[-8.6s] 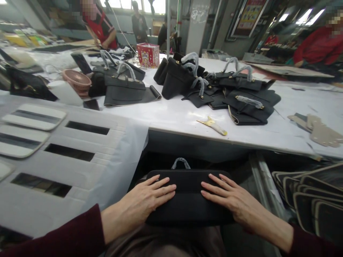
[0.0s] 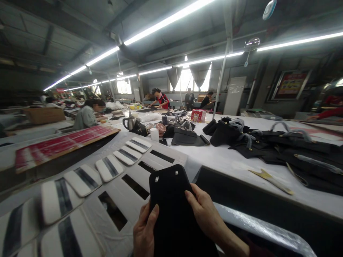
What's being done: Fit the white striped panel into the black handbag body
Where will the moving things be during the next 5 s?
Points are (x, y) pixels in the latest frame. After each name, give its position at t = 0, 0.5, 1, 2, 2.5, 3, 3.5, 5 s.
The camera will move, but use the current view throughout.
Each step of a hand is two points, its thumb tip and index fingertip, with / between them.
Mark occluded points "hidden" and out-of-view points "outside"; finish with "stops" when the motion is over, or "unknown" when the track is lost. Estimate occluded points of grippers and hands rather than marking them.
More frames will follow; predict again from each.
black handbag body: (174, 218) (185, 226) (199, 231) (202, 230) (207, 230) (205, 229) (202, 229) (196, 225)
left hand: (157, 206)/(157, 196) (171, 209)/(170, 201) (184, 209)/(184, 200) (189, 183)/(192, 183) (192, 178)/(202, 184) (195, 182)/(201, 184) (197, 186)/(196, 183) (201, 192)/(201, 187)
right hand: (185, 189)/(180, 188) (198, 197)/(197, 206) (210, 198)/(208, 197) (214, 203)/(212, 196) (211, 195)/(208, 189) (216, 201)/(217, 191) (212, 202)/(213, 214) (212, 200)/(213, 215)

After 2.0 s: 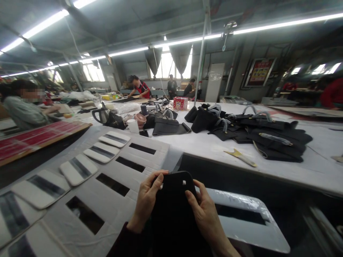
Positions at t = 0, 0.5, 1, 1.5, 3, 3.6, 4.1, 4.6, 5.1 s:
black handbag body: (176, 220) (178, 221) (177, 220) (175, 219) (169, 216) (168, 222) (170, 223) (146, 230) (165, 226)
left hand: (162, 175)/(167, 174) (164, 169)/(176, 174) (168, 173)/(175, 174) (171, 176)/(171, 173) (174, 182)/(176, 176) (179, 186)/(183, 181) (171, 182)/(168, 180) (108, 207)/(106, 204) (143, 232)/(144, 206)
right hand: (188, 190)/(188, 182) (184, 184)/(182, 178) (189, 188)/(191, 178) (186, 189)/(188, 200) (186, 187)/(188, 201) (184, 204)/(184, 213) (204, 232)/(200, 204) (202, 217)/(186, 210) (182, 198)/(182, 189)

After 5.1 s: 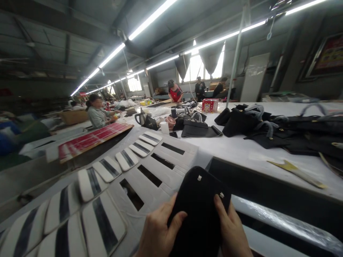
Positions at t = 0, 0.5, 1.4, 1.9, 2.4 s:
black handbag body: (198, 218) (198, 205) (198, 209) (197, 202) (199, 198)
left hand: (181, 215)/(180, 195) (182, 189)/(183, 181) (183, 189)/(183, 187) (181, 180)/(185, 184) (184, 173)/(184, 185)
right hand: (215, 197)/(214, 190) (208, 181)/(207, 179) (213, 191)/(213, 195) (213, 184)/(218, 198) (215, 182)/(209, 186)

